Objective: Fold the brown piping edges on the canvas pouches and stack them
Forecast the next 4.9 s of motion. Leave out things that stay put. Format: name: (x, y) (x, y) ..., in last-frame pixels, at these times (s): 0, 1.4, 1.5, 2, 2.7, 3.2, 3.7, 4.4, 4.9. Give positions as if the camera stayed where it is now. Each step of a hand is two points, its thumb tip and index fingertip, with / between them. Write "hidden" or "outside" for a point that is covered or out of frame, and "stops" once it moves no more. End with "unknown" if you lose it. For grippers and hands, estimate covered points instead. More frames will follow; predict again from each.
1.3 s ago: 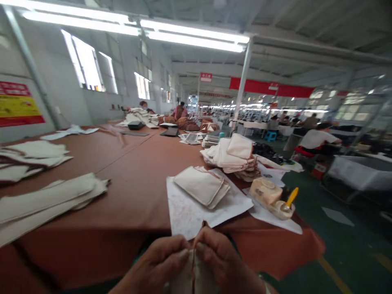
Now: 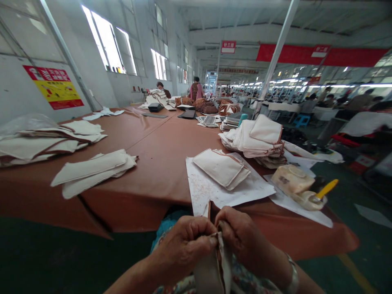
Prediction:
cream canvas pouch with brown piping: (216, 260) (218, 260) (219, 261) (217, 262) (219, 269) (223, 273) (221, 267) (214, 267) (216, 272)
left hand: (215, 242)/(215, 250) (214, 239)/(211, 249) (213, 239)/(210, 250) (214, 242)/(215, 252) (224, 247)/(217, 257) (226, 250)/(216, 262) (220, 242)/(212, 254) (218, 249)/(218, 254) (224, 256)/(220, 263)
right hand: (223, 226)/(219, 233) (220, 242)/(223, 241) (216, 244)/(222, 242) (223, 241)/(222, 245) (233, 248)/(229, 250) (227, 251)/(238, 269) (234, 234)/(229, 250) (233, 250)/(223, 250) (236, 255)/(229, 262)

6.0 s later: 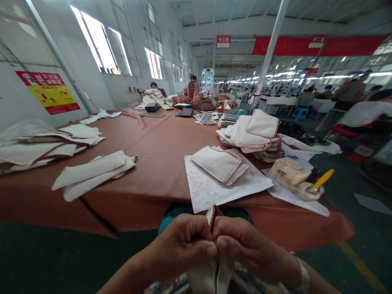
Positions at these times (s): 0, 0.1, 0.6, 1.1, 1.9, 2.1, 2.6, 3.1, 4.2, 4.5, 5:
cream canvas pouch with brown piping: (213, 263) (212, 263) (216, 254) (223, 247) (201, 263) (204, 257) (214, 247) (217, 249) (208, 250) (210, 250) (212, 252)
left hand: (220, 253)/(206, 255) (220, 253)/(204, 253) (210, 229)/(206, 236) (203, 217)/(197, 224) (219, 243)/(208, 245) (207, 217)/(205, 229) (199, 207)/(196, 217) (210, 208)/(202, 218) (207, 220)/(201, 231) (210, 220)/(205, 227) (214, 223)/(210, 230)
right hand: (219, 241)/(225, 255) (218, 248)/(227, 260) (226, 225)/(231, 243) (234, 210)/(242, 220) (215, 252)/(231, 255) (224, 245)/(229, 253) (228, 216)/(229, 220) (218, 224)/(214, 219) (210, 225)/(213, 230) (211, 223)/(212, 226) (211, 231)/(212, 225)

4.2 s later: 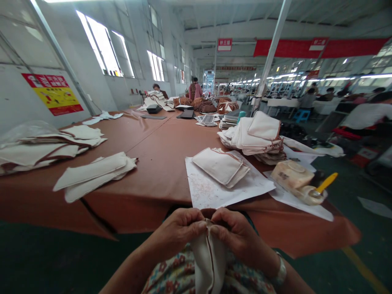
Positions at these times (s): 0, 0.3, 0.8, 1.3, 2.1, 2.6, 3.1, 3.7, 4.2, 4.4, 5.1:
cream canvas pouch with brown piping: (209, 255) (211, 255) (214, 257) (215, 253) (214, 238) (215, 226) (218, 223) (220, 226) (223, 260) (223, 252) (215, 229)
left hand: (208, 223)/(202, 235) (211, 224)/(206, 230) (215, 226)/(211, 234) (216, 224)/(211, 232) (215, 233)/(208, 235) (216, 233)/(212, 234) (211, 230)/(208, 233) (221, 223)/(216, 229) (224, 227)/(224, 234) (223, 223)/(223, 229) (221, 212)/(218, 219)
right hand: (211, 229)/(215, 234) (212, 227)/(213, 230) (213, 235)/(214, 229) (216, 223)/(218, 229) (216, 225)/(215, 233) (215, 234)/(216, 229) (225, 228)/(219, 229) (227, 227)/(225, 230) (227, 224)/(228, 231) (226, 223)/(227, 233) (225, 217)/(217, 213)

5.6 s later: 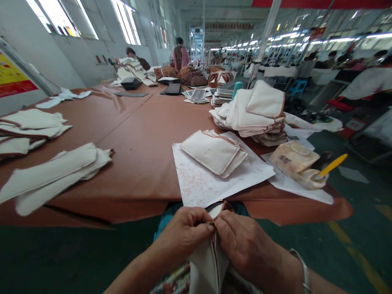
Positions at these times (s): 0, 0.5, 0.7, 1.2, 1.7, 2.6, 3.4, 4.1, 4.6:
cream canvas pouch with brown piping: (209, 253) (216, 272) (216, 288) outside outside outside (228, 226) (239, 221) (240, 220)
left hand: (216, 229)/(213, 236) (214, 252)/(217, 257) (214, 257)/(213, 266) outside outside (216, 270)/(210, 292) (237, 206)/(220, 219) (244, 205)/(225, 219) (240, 229)/(227, 204)
right hand: (220, 235)/(212, 237) (225, 229)/(226, 242) (234, 244)/(231, 247) outside outside (231, 265)/(227, 274) (239, 218)/(234, 224) (244, 208)/(248, 222) (238, 200)/(244, 213)

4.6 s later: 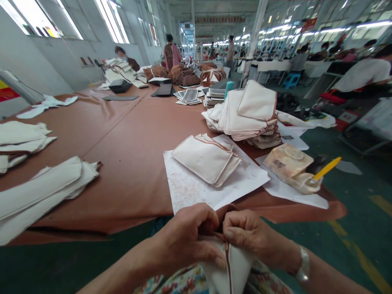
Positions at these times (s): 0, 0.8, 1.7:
cream canvas pouch with brown piping: (228, 260) (228, 259) (225, 269)
left hand: (228, 271)/(214, 237) (217, 240)/(214, 247) (209, 249)/(214, 249)
right hand: (225, 236)/(233, 246) (225, 236)/(222, 247) (229, 248)/(231, 257)

